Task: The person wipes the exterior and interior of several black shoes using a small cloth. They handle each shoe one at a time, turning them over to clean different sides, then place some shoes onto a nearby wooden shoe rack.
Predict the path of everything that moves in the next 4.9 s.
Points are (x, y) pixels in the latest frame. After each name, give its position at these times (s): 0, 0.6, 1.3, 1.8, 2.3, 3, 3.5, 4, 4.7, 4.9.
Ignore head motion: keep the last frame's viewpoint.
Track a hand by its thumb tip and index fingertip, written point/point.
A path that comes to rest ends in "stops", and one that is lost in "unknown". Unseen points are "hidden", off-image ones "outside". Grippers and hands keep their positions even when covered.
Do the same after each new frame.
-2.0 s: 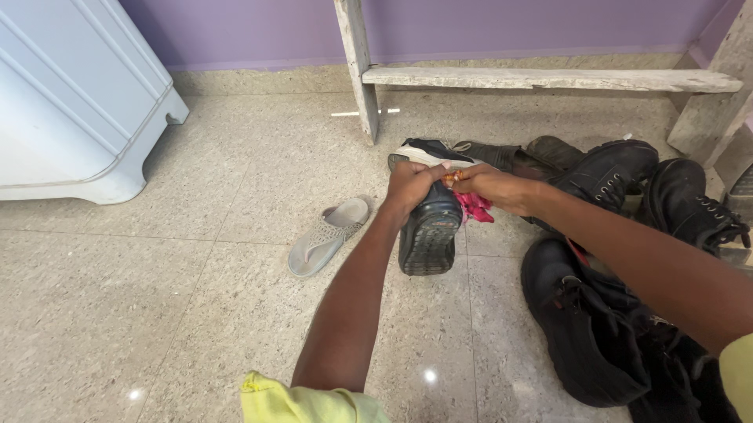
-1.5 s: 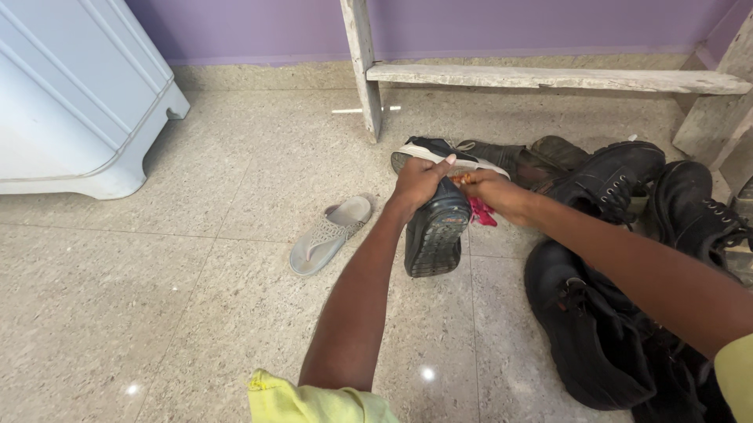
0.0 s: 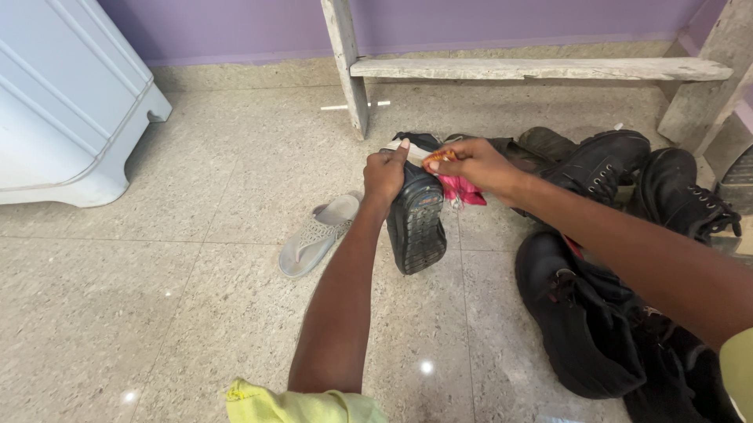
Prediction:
black loafer with red lining: (416, 221) (416, 223) (416, 221) (418, 225) (411, 222) (412, 224) (414, 223) (416, 221) (428, 224) (428, 245)
pink and orange cloth: (456, 183) (450, 185) (466, 180) (441, 181) (447, 180) (453, 190) (453, 182) (476, 207) (485, 212) (485, 232)
left hand: (407, 142)/(405, 170) (405, 143)/(403, 171) (401, 144)/(401, 173) (405, 144)/(412, 171) (392, 145)/(396, 171) (395, 147)/(399, 173) (399, 145)/(401, 175) (422, 145)/(421, 170) (451, 209)/(440, 210) (440, 256)/(440, 238)
right hand: (434, 167)/(428, 165) (426, 187)/(416, 172) (441, 177)/(435, 170) (429, 192)/(420, 177) (428, 180)/(424, 174) (430, 192)/(423, 178) (431, 182)/(428, 172) (439, 190)/(433, 174) (447, 219)/(454, 212) (456, 248)/(461, 241)

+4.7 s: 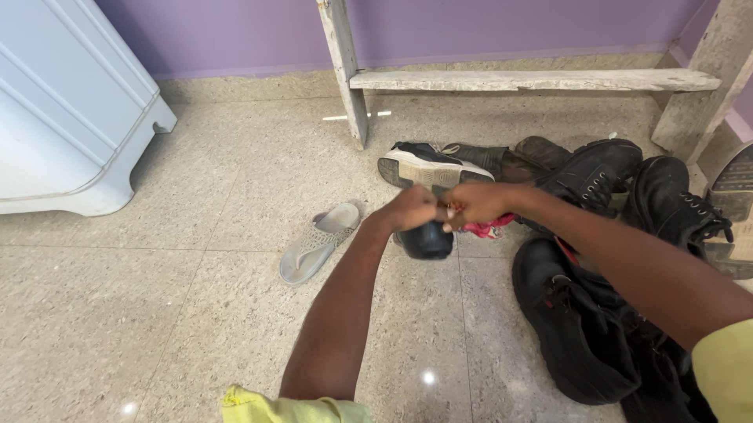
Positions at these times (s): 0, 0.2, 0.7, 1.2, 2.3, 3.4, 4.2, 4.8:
black loafer with red lining: (426, 235) (426, 256) (423, 246) (422, 119) (443, 201) (469, 241) (486, 50) outside
pink and orange cloth: (482, 223) (483, 243) (485, 246) (460, 189) (510, 240) (520, 252) (554, 152) outside
left hand: (449, 221)/(438, 221) (438, 267)/(439, 249) (428, 255)/(438, 232) (437, 190)/(439, 184) (457, 269)/(453, 273) (463, 283)/(471, 267) (494, 134)/(506, 105) outside
right hand: (445, 230)/(452, 224) (454, 259)/(459, 252) (455, 255)/(447, 243) (458, 193)/(451, 173) (489, 260)/(476, 248) (499, 271)/(477, 255) (513, 143)/(520, 117) outside

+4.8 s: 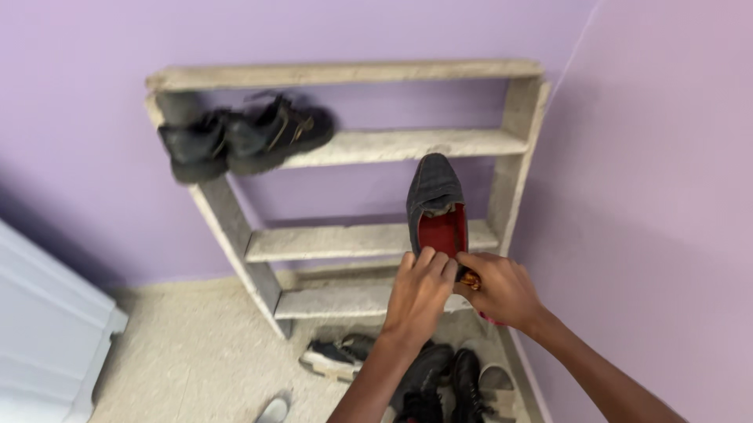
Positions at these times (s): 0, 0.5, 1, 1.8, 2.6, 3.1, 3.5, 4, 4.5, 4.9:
black loafer with red lining: (437, 211) (449, 180) (450, 154) outside hidden hidden hidden hidden hidden hidden
black loafer with red lining: (456, 394) (456, 394) (456, 394) (456, 394) (426, 405) outside (381, 419) (371, 415) (383, 411) (373, 421)
pink and orange cloth: (474, 287) (518, 268) (515, 239) (493, 270) (440, 395) (428, 409) (394, 409) (379, 422) (398, 402) (376, 399)
left hand: (437, 286)/(448, 266) (468, 248)/(472, 223) (466, 214)/(479, 179) (453, 235)/(462, 189) (395, 377)/(393, 349) (388, 381)/(383, 391) (370, 377)/(368, 381) (348, 382)/(352, 386) (366, 376)/(371, 382) (354, 371)/(361, 378)
right hand: (457, 291)/(463, 273) (484, 247)/(482, 214) (497, 213)/(496, 163) (479, 227)/(470, 210) (411, 394)/(417, 387) (399, 407)/(407, 401) (374, 382)/(372, 389) (366, 407)/(366, 400) (381, 371)/(379, 380) (369, 380)/(360, 374)

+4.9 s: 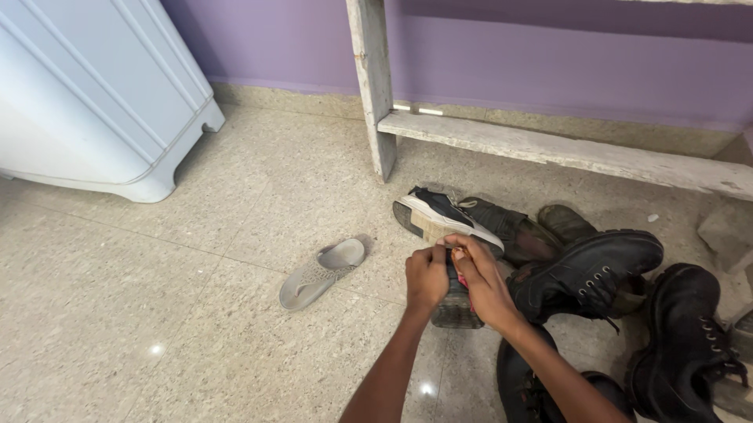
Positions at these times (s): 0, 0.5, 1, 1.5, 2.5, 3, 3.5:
black loafer with red lining: (455, 300) (456, 296) (463, 295) (462, 308) (457, 315) (455, 351) (454, 353)
pink and orange cloth: (464, 280) (468, 290) (464, 277) (463, 285) (491, 283) (483, 310) (490, 317)
left hand: (439, 242)/(444, 258) (434, 244)/(437, 267) (439, 247)/(453, 264) (434, 259)/(440, 276) (464, 243)/(464, 256) (452, 255)/(453, 263) (469, 263)/(467, 277)
right hand: (462, 251)/(450, 242) (457, 248)/(440, 252) (448, 243)/(449, 254) (437, 254)/(447, 267) (466, 244)/(460, 260) (457, 271)/(458, 286) (470, 275)/(467, 285)

